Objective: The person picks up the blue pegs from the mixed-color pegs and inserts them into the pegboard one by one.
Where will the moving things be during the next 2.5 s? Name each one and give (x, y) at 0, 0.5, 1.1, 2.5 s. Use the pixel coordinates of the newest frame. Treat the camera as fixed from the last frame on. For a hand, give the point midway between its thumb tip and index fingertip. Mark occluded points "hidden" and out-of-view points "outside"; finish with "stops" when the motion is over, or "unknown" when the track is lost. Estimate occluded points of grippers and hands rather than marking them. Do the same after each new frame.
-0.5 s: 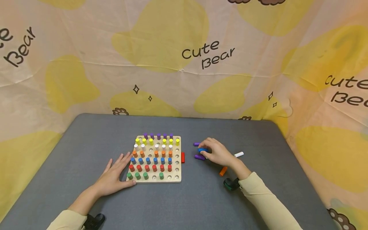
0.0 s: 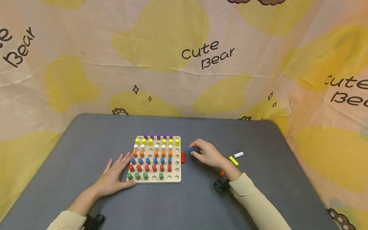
blue peg: (193, 151) (186, 153) (181, 155) (178, 159)
right hand: (188, 152) (183, 154) (177, 157) (174, 160)

